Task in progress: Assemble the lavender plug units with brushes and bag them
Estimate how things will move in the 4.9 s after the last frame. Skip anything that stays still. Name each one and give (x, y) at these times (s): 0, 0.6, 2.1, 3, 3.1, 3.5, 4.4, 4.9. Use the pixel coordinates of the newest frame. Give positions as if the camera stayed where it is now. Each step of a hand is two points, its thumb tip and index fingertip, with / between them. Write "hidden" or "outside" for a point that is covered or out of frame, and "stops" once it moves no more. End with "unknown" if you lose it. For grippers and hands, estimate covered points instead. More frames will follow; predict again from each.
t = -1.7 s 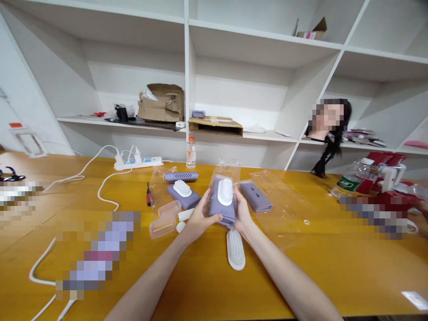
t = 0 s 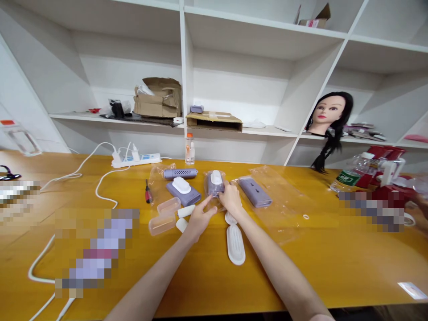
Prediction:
lavender plug unit: (254, 192) (254, 192) (261, 207) (266, 228) (265, 228) (264, 231) (257, 226) (257, 230)
clear plastic bag: (266, 209) (262, 206) (261, 210) (267, 228) (267, 228) (270, 236) (262, 215) (262, 216)
left hand: (216, 207)/(214, 194) (224, 219)/(231, 208) (238, 240)/(246, 238) (260, 278)/(258, 240) (259, 275)/(258, 238) (268, 303)/(271, 291) (256, 265)/(259, 233) (260, 268)/(264, 235)
right hand: (222, 193)/(221, 187) (269, 210)/(269, 219) (262, 225)/(260, 209) (267, 259)/(260, 238) (267, 260)/(258, 241) (271, 202)/(276, 209) (270, 199)/(274, 201) (268, 203)/(272, 204)

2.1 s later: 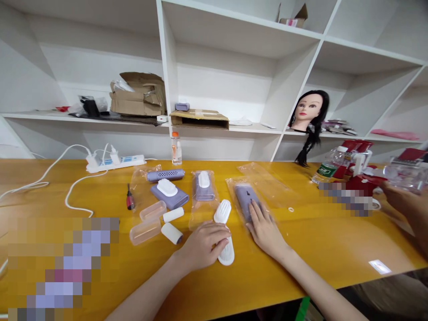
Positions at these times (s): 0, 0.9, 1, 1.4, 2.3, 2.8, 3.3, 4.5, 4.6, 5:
lavender plug unit: (249, 203) (254, 224) (253, 224) (253, 227) (246, 222) (246, 227) (244, 240) (240, 265) (240, 265) (244, 254)
clear plastic bag: (249, 207) (254, 225) (253, 224) (258, 231) (251, 211) (250, 212) (252, 195) (254, 208) stops
white oval brush: (227, 252) (227, 252) (227, 252) (227, 252) (227, 252) (227, 252) (227, 252) (228, 236) (236, 230) (241, 214)
left hand: (226, 240)/(235, 237) (248, 276)/(247, 237) (248, 273)/(246, 236) (256, 300)/(260, 288) (246, 262)/(247, 230) (249, 265)/(253, 232) (248, 280)/(248, 248) (211, 243)/(220, 226) (223, 245)/(224, 220) (254, 283)/(238, 230)
right hand: (250, 222)/(248, 205) (255, 255)/(248, 235) (255, 257)/(247, 238) (259, 198)/(264, 205) (258, 195)/(262, 196) (256, 199)/(260, 200) (257, 191)/(260, 194) (230, 251)/(218, 218) (237, 241)/(227, 214) (240, 220)/(240, 202)

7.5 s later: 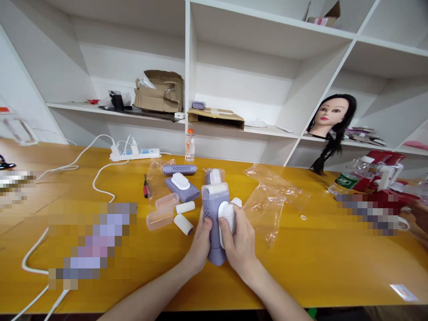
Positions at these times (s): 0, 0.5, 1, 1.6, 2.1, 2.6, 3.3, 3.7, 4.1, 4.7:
lavender plug unit: (216, 223) (217, 227) (218, 230) (222, 234) (239, 262) (237, 257) (236, 254) (238, 251) (237, 245) (249, 243)
clear plastic bag: (266, 210) (266, 210) (266, 210) (266, 210) (266, 206) (276, 205) (277, 213) (279, 208) (274, 202) (261, 220)
white oval brush: (226, 220) (227, 220) (229, 222) (228, 227) (246, 255) (245, 252) (243, 245) (243, 244) (242, 240) (253, 233)
left hand: (208, 215)/(211, 204) (209, 215)/(212, 203) (215, 220)/(215, 203) (213, 212)/(229, 217) (229, 244)/(242, 252) (227, 239)/(229, 230) (227, 235)/(241, 238) (226, 239)/(235, 240) (226, 236)/(229, 238) (239, 266)/(238, 216)
right hand: (225, 220)/(227, 206) (225, 215)/(226, 207) (228, 213)/(228, 209) (254, 241)/(262, 214) (268, 226)/(265, 231) (274, 230)/(265, 224) (270, 233)/(258, 224) (285, 239)/(293, 224) (266, 220)/(255, 214) (257, 234)/(252, 225)

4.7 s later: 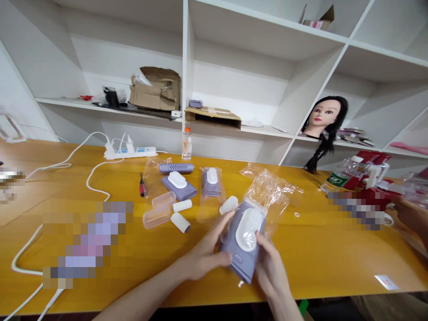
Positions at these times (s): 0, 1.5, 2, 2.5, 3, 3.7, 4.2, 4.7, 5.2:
lavender plug unit: (245, 238) (242, 207) (246, 180) (241, 188) stops
clear plastic bag: (256, 217) (252, 227) (252, 194) (247, 199) (247, 203) stops
white oval brush: (249, 229) (250, 194) (251, 173) (243, 181) stops
large clear plastic bag: (271, 177) (271, 177) (271, 177) (271, 177) (271, 177) (279, 191) (272, 200) (265, 203) (266, 205)
left hand: (235, 261)/(234, 213) (249, 276)/(261, 237) (239, 264)/(250, 248) (239, 262)/(246, 255) (231, 241)/(240, 235) (174, 185)/(176, 184) (183, 189)/(184, 189) (190, 195)/(193, 196) (180, 188)/(182, 187)
right hand: (253, 230)/(248, 222) (254, 213)/(250, 210) (255, 186)/(254, 184) (249, 191)/(248, 190) unknown

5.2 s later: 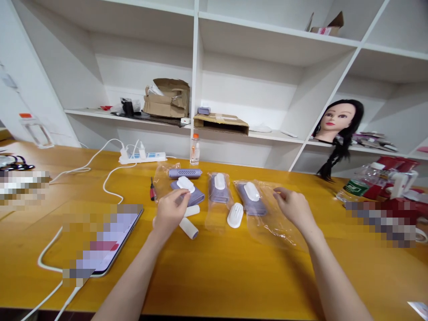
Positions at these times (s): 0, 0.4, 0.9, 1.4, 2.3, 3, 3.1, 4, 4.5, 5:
white oval brush: (235, 215) (235, 215) hidden hidden (233, 215) (235, 215) (235, 211) (251, 215) (218, 221) (224, 222)
lavender plug unit: (185, 173) (185, 173) (182, 172) (188, 167) (205, 203) (201, 203) (201, 207) (189, 200) (206, 215) (213, 224)
large clear plastic bag: (276, 214) (287, 213) stops
left hand: (188, 194)/(190, 193) (207, 211)/(209, 214) (218, 227)/(217, 230) (217, 226)/(218, 229) (193, 200)/(195, 197) (199, 198)/(211, 197) (201, 202)/(215, 198) (178, 193)/(196, 184) (200, 207)/(207, 203) (207, 217)/(212, 206)
right hand: (274, 194)/(271, 192) (214, 181)/(211, 179) (197, 176)/(191, 167) (200, 174)/(198, 167) (237, 208)/(235, 194) (234, 215)/(235, 210) (227, 215)/(232, 209) (247, 219)/(249, 209) (214, 226)/(224, 204) (219, 227)/(228, 201)

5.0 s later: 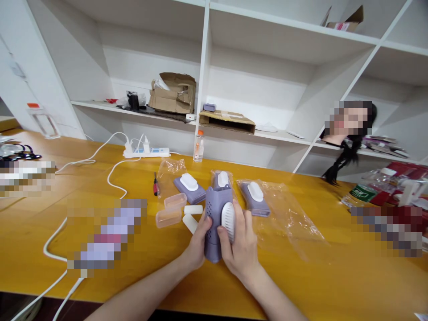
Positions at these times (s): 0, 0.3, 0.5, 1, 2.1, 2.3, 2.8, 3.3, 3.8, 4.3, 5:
white oval brush: (228, 221) (233, 216) (226, 220) (233, 221) (177, 179) (182, 181) (204, 198) (225, 239) (221, 245) (221, 248) (224, 250)
lavender plug unit: (217, 223) (220, 226) (217, 224) (220, 230) (177, 190) (182, 192) (204, 206) (221, 243) (219, 247) (219, 250) (222, 246)
white lint roller: (191, 224) (191, 224) (191, 224) (191, 224) (193, 225) (203, 222) (232, 217) (255, 198) (248, 214) (248, 218) (247, 220)
left hand: (211, 215)/(217, 204) (214, 218)/(218, 202) (213, 217)/(216, 201) (217, 227)/(217, 206) (157, 188)/(175, 177) (162, 188)/(179, 178) (194, 192)/(213, 194) (222, 227)/(230, 215) (220, 231)/(230, 215) stops
right hand: (224, 226)/(235, 201) (228, 221)/(238, 197) (225, 224)/(233, 199) (232, 222)/(238, 201) (198, 229)/(195, 222) (191, 229)/(190, 222) (233, 212)/(225, 203) (258, 199)/(253, 184) (251, 212)/(238, 198) (250, 218)/(238, 201) (246, 216)/(234, 204)

